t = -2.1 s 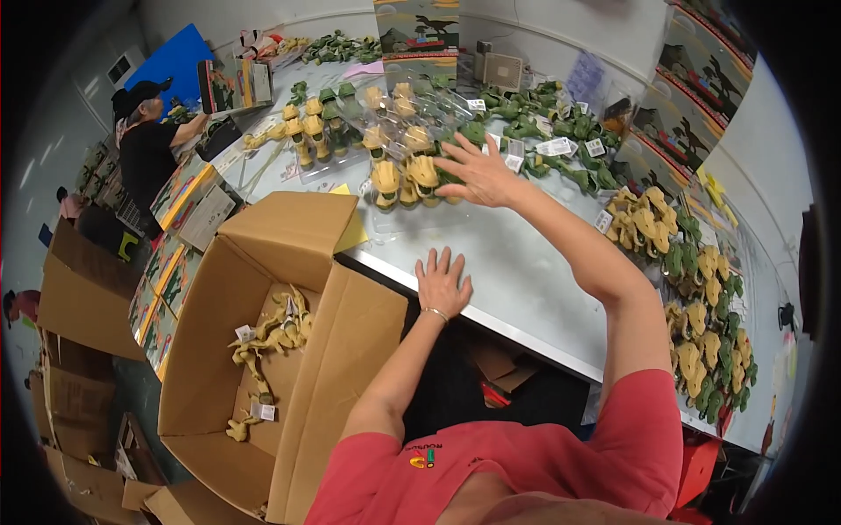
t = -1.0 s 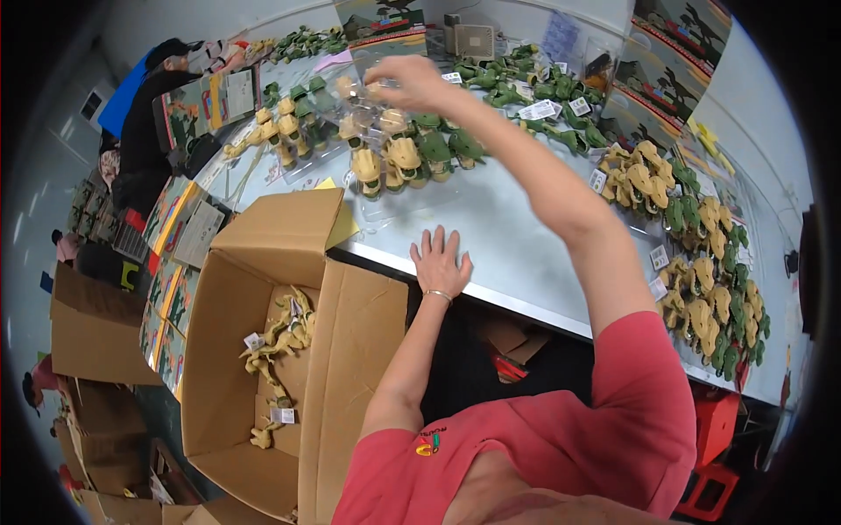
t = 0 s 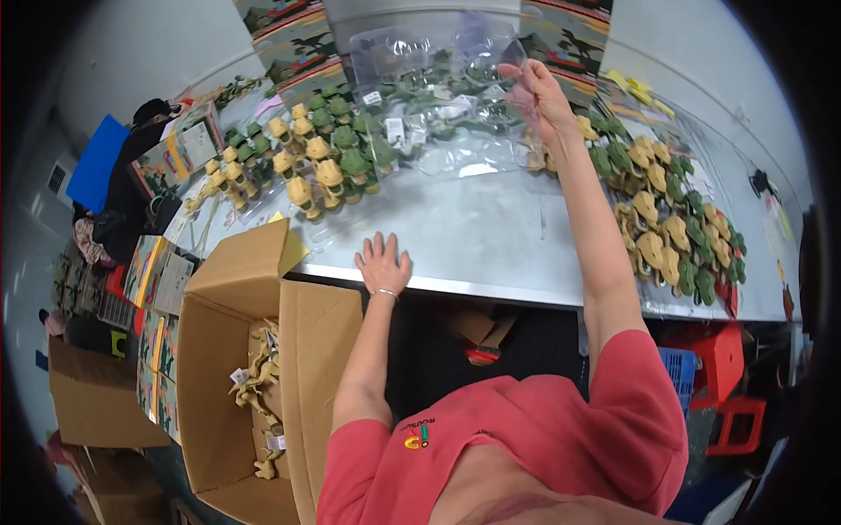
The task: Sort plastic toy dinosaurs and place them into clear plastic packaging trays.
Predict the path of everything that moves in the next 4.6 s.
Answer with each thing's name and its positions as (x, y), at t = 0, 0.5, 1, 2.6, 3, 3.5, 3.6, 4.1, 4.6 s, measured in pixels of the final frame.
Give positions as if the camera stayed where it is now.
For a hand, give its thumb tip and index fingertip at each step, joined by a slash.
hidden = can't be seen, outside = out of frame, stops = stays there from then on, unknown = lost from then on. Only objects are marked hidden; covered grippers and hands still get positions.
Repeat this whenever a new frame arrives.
clear plastic packaging tray: (440, 102) (483, 231) (448, 238) stops
green toy dinosaur: hidden hidden hidden (463, 291) (491, 167) (476, 188) (478, 184) (486, 186) (493, 189)
left hand: (404, 255)/(391, 236) (428, 248)/(408, 219) (463, 259)/(448, 225) (423, 266)/(448, 270) (485, 231)/(480, 208) stops
right hand: (524, 65)/(519, 67) (480, 167)/(482, 173) (425, 176)/(422, 168) (493, 278)/(484, 263) (511, 173)/(513, 162) (488, 180)/(480, 169) (487, 177)/(480, 167) (469, 180)/(465, 173) (489, 104)/(490, 104)

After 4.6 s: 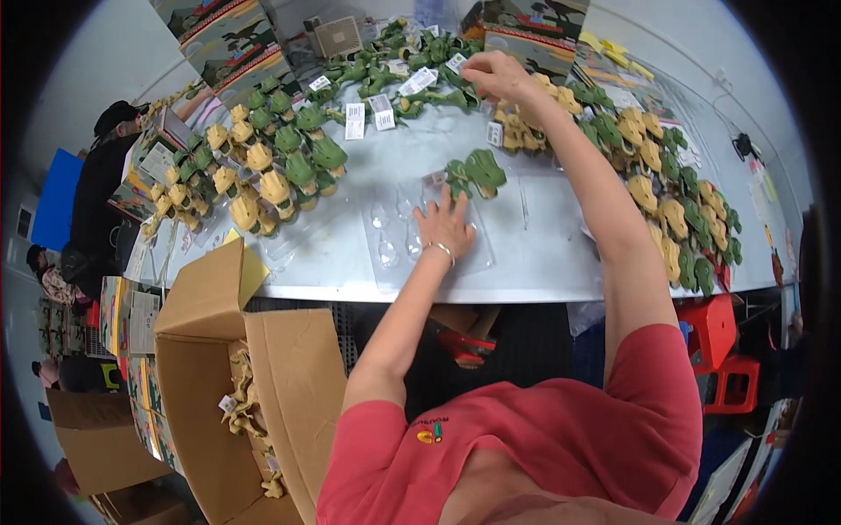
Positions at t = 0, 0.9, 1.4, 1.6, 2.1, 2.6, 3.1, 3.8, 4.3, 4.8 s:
green toy dinosaur: (472, 175) (454, 174) (456, 177) (466, 176) stops
green toy dinosaur: hidden hidden hidden hidden (450, 97) (463, 48) (424, 197) (454, 97) (428, 152) (415, 176)
left hand: (467, 228)/(460, 196) (467, 222)/(454, 191) (466, 225)/(460, 192) (463, 226)/(456, 196) (462, 228)/(453, 199) (443, 212)/(434, 185) (308, 204)/(341, 171) (431, 213)/(438, 208) (409, 185)/(414, 179) (429, 225)/(430, 194)
right hand: (462, 80)/(464, 79) (464, 170)/(458, 158) (446, 174)/(448, 161) (430, 128)/(429, 118) (457, 118)/(449, 100) (469, 59)/(464, 60) (458, 175)/(422, 147) (454, 68)/(444, 52) (428, 127)/(417, 111) (413, 158)/(403, 146)

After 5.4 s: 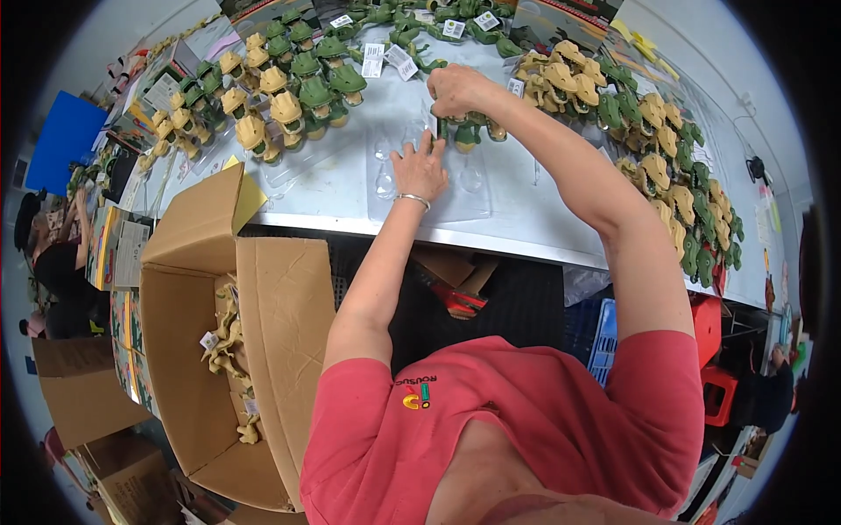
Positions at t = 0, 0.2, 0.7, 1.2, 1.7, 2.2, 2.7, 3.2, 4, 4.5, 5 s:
green toy dinosaur: (443, 115) (436, 120) (438, 123) (458, 112) (444, 116) (436, 130) (434, 120) (456, 114) (520, 51) (564, 143) (531, 163)
left hand: (438, 172)/(439, 144) (436, 170)/(437, 144) (436, 171)/(437, 143) (432, 166)/(431, 140) (415, 161)/(414, 136) (425, 157)/(423, 142) (408, 150)/(401, 126) (428, 171)/(428, 158) (440, 156)/(432, 146) (436, 154)/(427, 145) (436, 160)/(423, 142)
right hand: (446, 107)/(438, 99) (426, 115)/(421, 105) (436, 120)/(429, 110) (466, 62)/(474, 31) (448, 116)/(443, 93) (417, 129)/(411, 120) (426, 128)/(426, 98) (459, 120)/(453, 65) (545, 76)/(552, 62) (598, 183)/(586, 165) (573, 195)/(561, 174)

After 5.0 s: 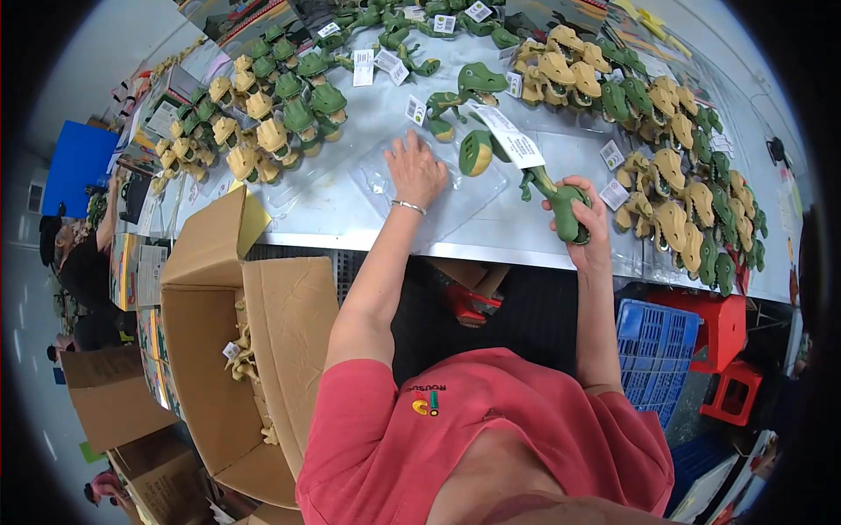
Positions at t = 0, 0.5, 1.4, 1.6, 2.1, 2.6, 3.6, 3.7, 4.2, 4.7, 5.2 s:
green toy dinosaur: (530, 171) (527, 174) (413, 138) (412, 131) (419, 128) stops
yellow toy dinosaur: hidden hidden hidden hidden hidden hidden (265, 333) (265, 333) (284, 317) (194, 351) (288, 223)
left hand: (439, 166)/(425, 148) (431, 164)/(424, 144) (444, 184)/(424, 157) (436, 187)/(427, 148) (432, 182)/(423, 152) (433, 181)/(423, 153) (210, 361)/(210, 356) (221, 352)/(221, 347) (315, 331)/(306, 316) (200, 338)/(207, 332) (324, 189)/(300, 178)
right hand: (577, 204)/(566, 179) (573, 206)/(562, 180) (429, 143)/(417, 129) (424, 134)/(414, 119) (395, 142)/(392, 109) (547, 94)/(537, 90) (529, 104)/(528, 95) (537, 105)/(536, 96) (590, 118)/(585, 106) (417, 221)/(407, 209) (280, 193)/(283, 155)

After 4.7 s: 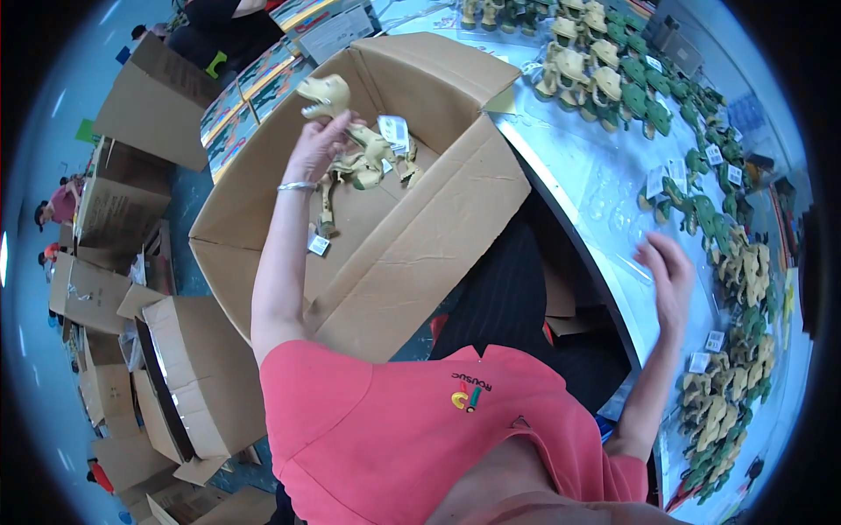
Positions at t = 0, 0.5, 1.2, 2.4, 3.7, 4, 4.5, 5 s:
yellow toy dinosaur: (352, 121) (691, 186) (657, 173) (648, 184) stops
yellow toy dinosaur: hidden hidden hidden hidden (299, 187) (472, 224) (593, 297) (641, 247)
left hand: (348, 119)/(354, 123) (636, 164)/(640, 142) (603, 207)/(616, 184) (599, 232)/(605, 200) (314, 207)/(319, 193) (448, 288)/(449, 288) (514, 333)/(519, 329) (551, 256)/(569, 252)
right hand: (650, 248)/(647, 233) (663, 148)/(657, 123) (645, 165)/(647, 145) (625, 171)/(640, 136) (530, 163)/(507, 141) (594, 164)/(551, 141) (655, 296)/(642, 255) (665, 248)/(666, 228)

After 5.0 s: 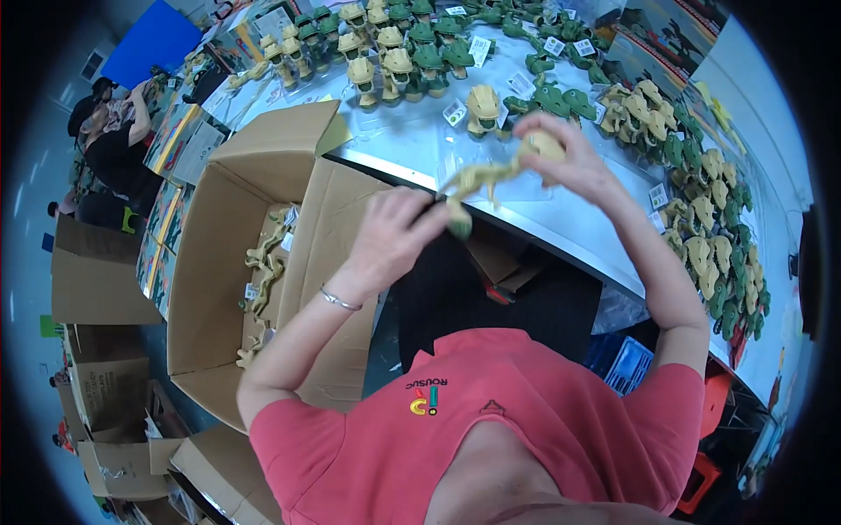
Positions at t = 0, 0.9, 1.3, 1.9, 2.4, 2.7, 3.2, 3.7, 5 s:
yellow toy dinosaur: (499, 171) (448, 114) (444, 106) (426, 85) (446, 84) (445, 97) (451, 108) stops
left hand: (425, 230)/(436, 217) (477, 179)/(472, 160) (475, 175)/(465, 151) (463, 157)/(465, 134) (464, 138)/(462, 123) (468, 162)/(465, 143) (467, 167)/(463, 134) (461, 168)/(460, 130) (459, 171)/(454, 148)
right hand: (521, 156)/(515, 139) (430, 92)/(420, 81) (443, 96)/(437, 86) (437, 69)/(429, 53) (463, 61)/(455, 42) (453, 79)/(445, 64) (452, 95)/(448, 86) (456, 97)/(451, 87) (460, 94)/(456, 82)

